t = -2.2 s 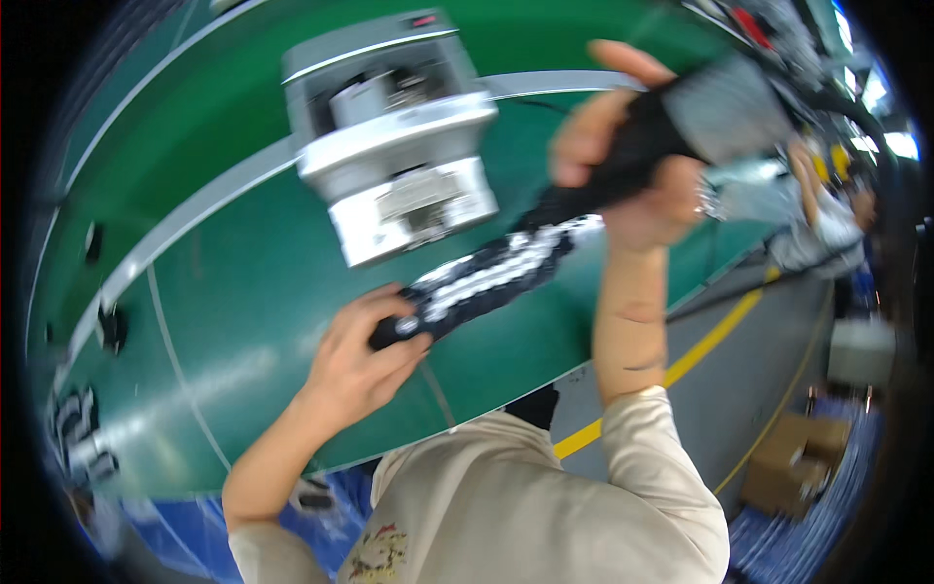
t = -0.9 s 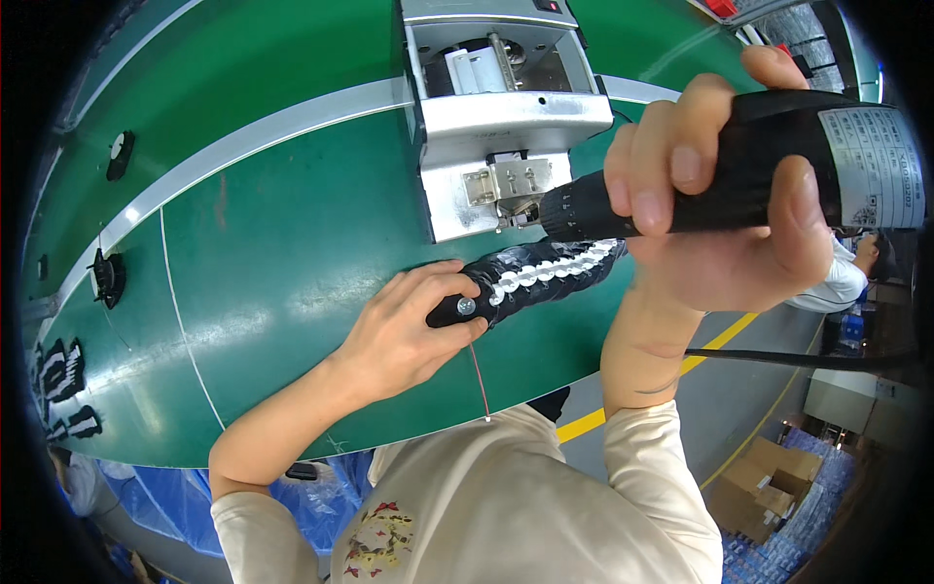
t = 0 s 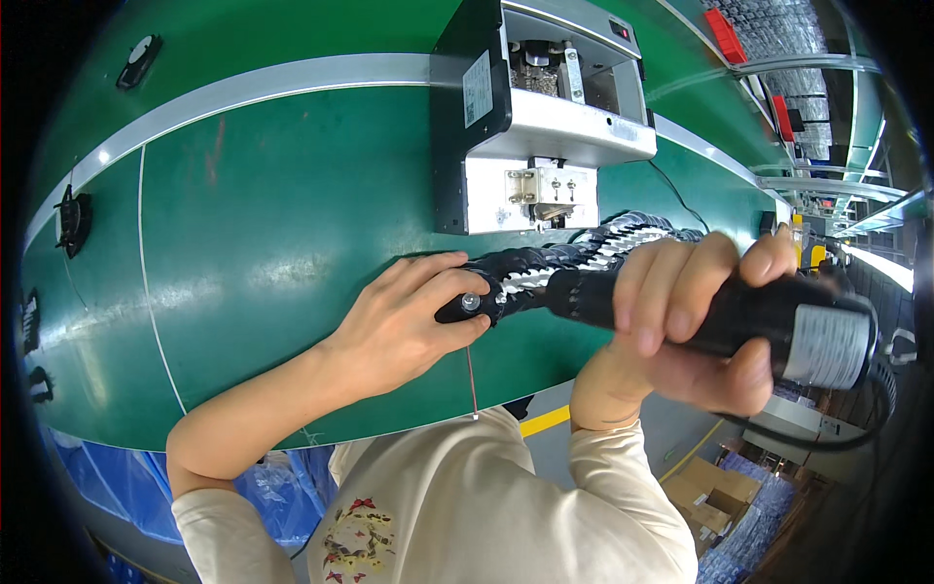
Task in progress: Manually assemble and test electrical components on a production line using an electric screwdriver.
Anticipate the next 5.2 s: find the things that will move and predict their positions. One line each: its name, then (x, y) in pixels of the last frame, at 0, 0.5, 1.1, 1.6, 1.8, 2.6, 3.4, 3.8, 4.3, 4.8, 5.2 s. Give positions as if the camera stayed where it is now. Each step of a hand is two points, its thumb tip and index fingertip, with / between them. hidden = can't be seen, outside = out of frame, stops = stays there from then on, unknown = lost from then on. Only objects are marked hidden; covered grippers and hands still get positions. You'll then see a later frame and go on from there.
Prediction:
black electric screwdriver: (715, 314) (666, 317) (669, 342) (749, 232) (747, 230) (654, 400) (764, 340) (756, 302) (759, 315) (754, 308) (755, 308)
black plastic component with red wire: (466, 301) (463, 304) (464, 303) (468, 305) (468, 305) (467, 305) (305, 212) outside stops
black plastic component with red wire: (139, 61) (139, 61) (139, 61) (139, 61) (139, 61) (139, 61) (139, 61) outside (362, 191) (382, 239) (545, 328)
left hand: (464, 333)/(472, 325) (461, 335)/(479, 325) (465, 336)/(481, 327) (460, 335)/(482, 326) (455, 336)/(478, 323) (452, 337)/(479, 326) (276, 232)/(296, 172) (331, 17)/outside (288, 132)/(291, 136) (309, 259)/(307, 238) (451, 337)/(481, 324)
right hand: (761, 370)/(762, 245) (683, 371)/(685, 239) (644, 398)/(675, 277) (793, 237)/(788, 136) (773, 242)/(761, 152) (603, 435)/(645, 355) (756, 375)/(795, 244) (720, 286)/(761, 218) (741, 314)/(769, 225) (740, 306)/(765, 213) (737, 309)/(760, 207)

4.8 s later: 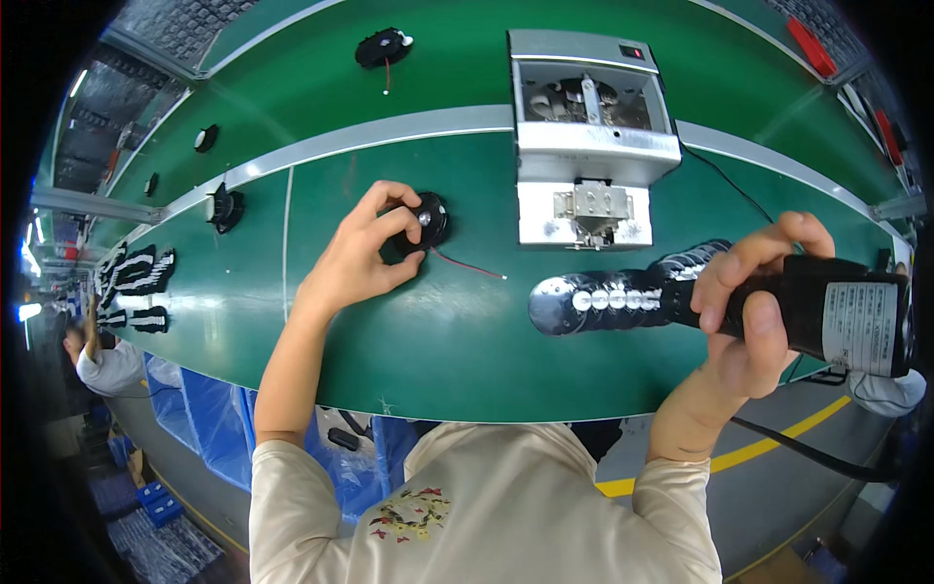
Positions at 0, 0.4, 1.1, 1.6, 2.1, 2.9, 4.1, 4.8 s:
black electric screwdriver: (788, 310) (785, 306) (779, 304) (756, 279) (738, 191) (678, 283) (712, 163) (690, 315)
black plastic component with red wire: (419, 225) (535, 306) (553, 301) (555, 302) (551, 301) (560, 303) (563, 300) (575, 299)
left hand: (414, 263)/(411, 245) (522, 344)/(547, 334) (546, 341)/(566, 325) (559, 340)/(564, 330) (545, 338)/(555, 327) (555, 338)/(565, 331) (548, 338)/(561, 323) (563, 333)/(563, 319)
right hand: (762, 302)/(794, 195) (754, 302)/(783, 188) (747, 308)/(775, 181) (751, 289)/(769, 145) (730, 158)/(719, 58) (629, 276)/(693, 211) (685, 171)/(697, 83) (641, 314)/(690, 242)

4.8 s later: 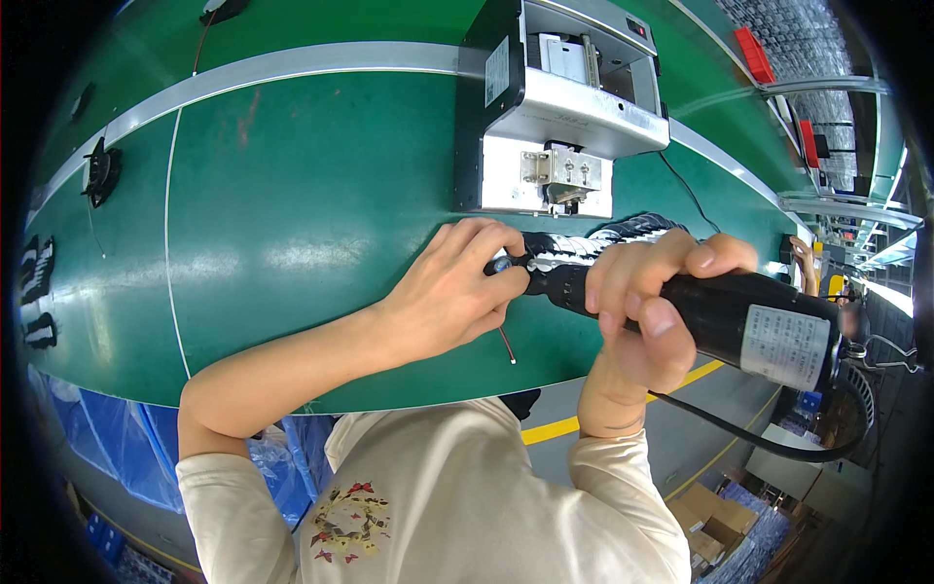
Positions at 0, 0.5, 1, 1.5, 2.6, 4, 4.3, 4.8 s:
black electric screwdriver: (700, 310) (680, 339) (779, 313) (762, 261) (764, 256) (777, 230) (749, 181) (701, 260)
black plastic component with red wire: (504, 264) (500, 268) (456, 296) outside stops
black plastic component with red wire: (222, 7) (222, 7) (222, 7) (222, 7) (431, 220) (529, 251) (500, 251) (488, 250)
left hand: (497, 302)/(501, 289) (489, 308)/(504, 295) (422, 322)/(458, 288) (248, 8)/outside (315, 247)/(346, 176) (486, 301)/(511, 287) (481, 305)/(505, 292) (489, 301)/(507, 293)
right hand: (647, 303)/(703, 240) (576, 319)/(639, 284) (776, 332)/(829, 246) (700, 228)/(749, 182) (685, 233)/(753, 174) (800, 232)/(835, 135) (721, 158)/(747, 67) (672, 254)/(720, 179)

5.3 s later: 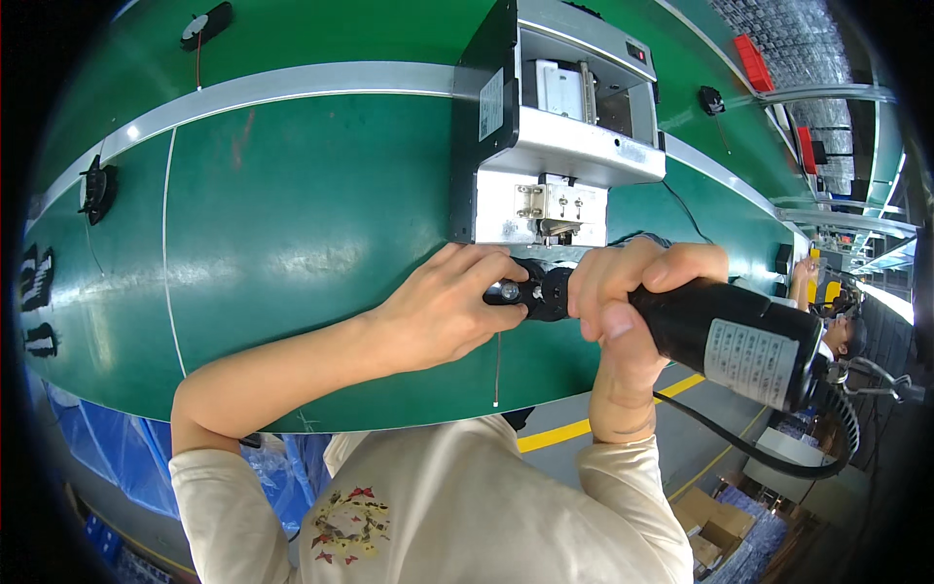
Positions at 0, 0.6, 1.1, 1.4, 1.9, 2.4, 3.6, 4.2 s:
black electric screwdriver: (686, 324) (739, 246) (688, 335) (673, 379) (728, 361) (772, 333) (773, 310) (756, 310)
black plastic component with red wire: (505, 291) (509, 292) (511, 290) (511, 292) (513, 285) (257, 48) outside outside
black plastic component with red wire: (206, 25) (206, 25) (206, 25) (206, 25) (206, 25) (206, 25) (459, 267) (538, 298)
left hand: (497, 324)/(516, 315) (501, 322)/(518, 314) (498, 324)/(517, 316) (488, 334)/(516, 320) (493, 329)/(527, 306) (220, 93)/(256, 36) (366, 307)/(406, 247) (500, 327)/(526, 314)
right hand: (605, 303)/(668, 258) (722, 228)/(763, 153) (651, 329)/(705, 275) (600, 376)/(669, 340) (721, 390)/(802, 286) (747, 330)/(793, 261) (701, 283)/(769, 228) (687, 287)/(757, 221)

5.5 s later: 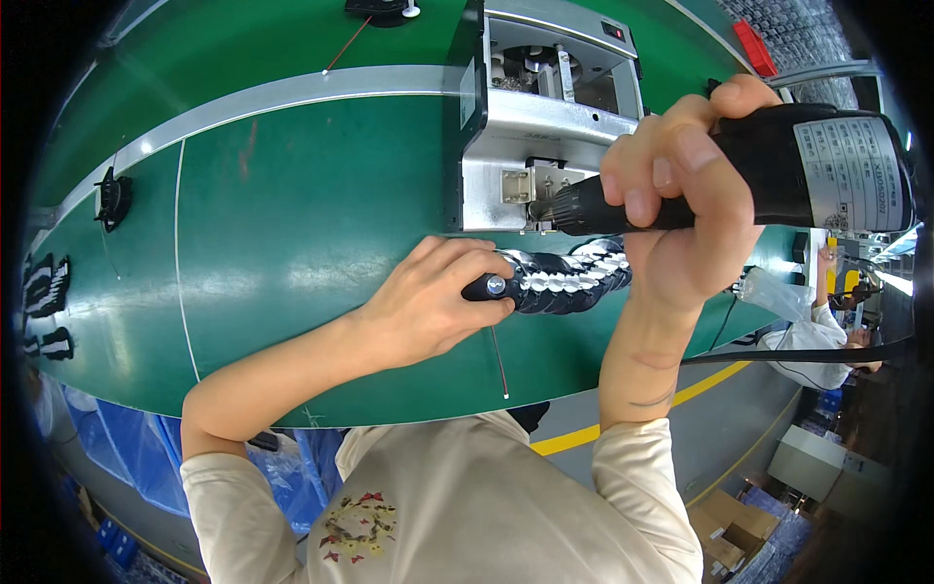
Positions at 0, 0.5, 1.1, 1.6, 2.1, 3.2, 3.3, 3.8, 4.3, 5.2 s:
black electric screwdriver: (737, 178) (687, 273) (693, 294) (735, 236) (673, 339) (762, 333) (765, 334) (770, 332) stops
black plastic component with red wire: (490, 285) (488, 283) (489, 284) (484, 286) (484, 283) (309, 188) outside stops
black plastic component with red wire: (109, 197) (109, 197) (109, 197) (109, 197) (109, 197) (109, 197) (109, 197) (105, 204) (284, 253) (491, 280)
left hand: (489, 317)/(495, 312) (492, 321)/(506, 311) (498, 321)/(503, 313) (498, 319)/(501, 312) (491, 322)/(506, 310) (316, 201)/(332, 146) (226, 153)/(223, 96) (104, 221)/(96, 170) (282, 291)/(262, 244) (476, 317)/(511, 304)
right hand: (712, 145)/(727, 61) (641, 267)/(689, 187) (633, 290)/(695, 209) (699, 221)/(743, 131) (605, 340)/(677, 289) (758, 340)/(816, 232) (748, 337)/(811, 238) (744, 332)/(800, 242) (745, 329)/(801, 234) (718, 344)/(789, 246)

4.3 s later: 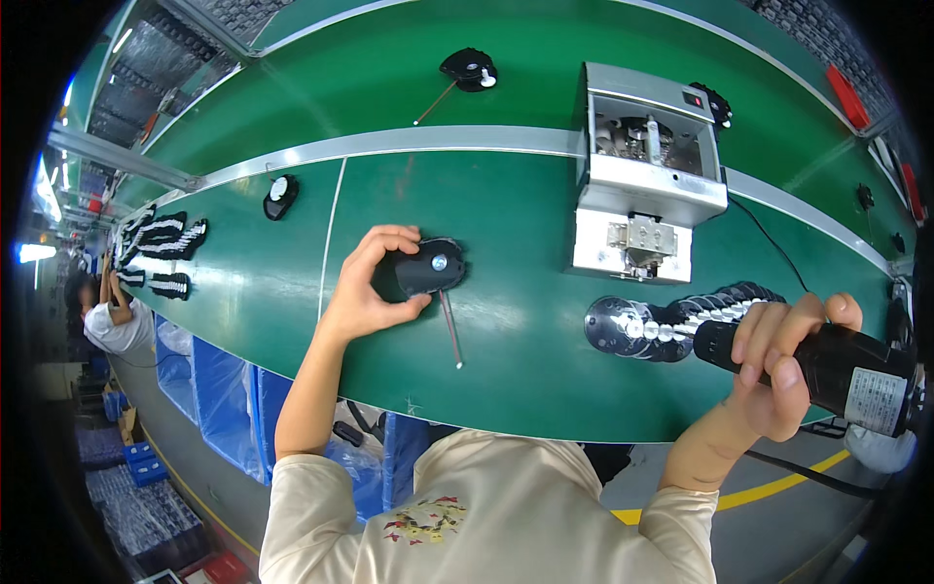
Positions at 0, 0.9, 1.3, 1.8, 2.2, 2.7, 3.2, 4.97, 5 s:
black electric screwdriver: (810, 365) (807, 362) (806, 360) (781, 241) (759, 235) (759, 212) (800, 266) (706, 309) (703, 310)
black plastic component with red wire: (429, 266) (597, 321) (603, 324) (591, 325) stops
left hand: (420, 296)/(412, 254) (578, 351)/(608, 343) (587, 355)/(615, 347) (581, 354)/(598, 347) (576, 354)/(592, 349) stops
right hand: (787, 364)/(843, 275) (759, 374)/(823, 282) (794, 394)/(844, 268) (775, 221)/(776, 118) (748, 222)/(750, 132) (742, 204)/(743, 118) (862, 275)/(871, 191) (648, 306)/(697, 254) (642, 305)/(695, 260)

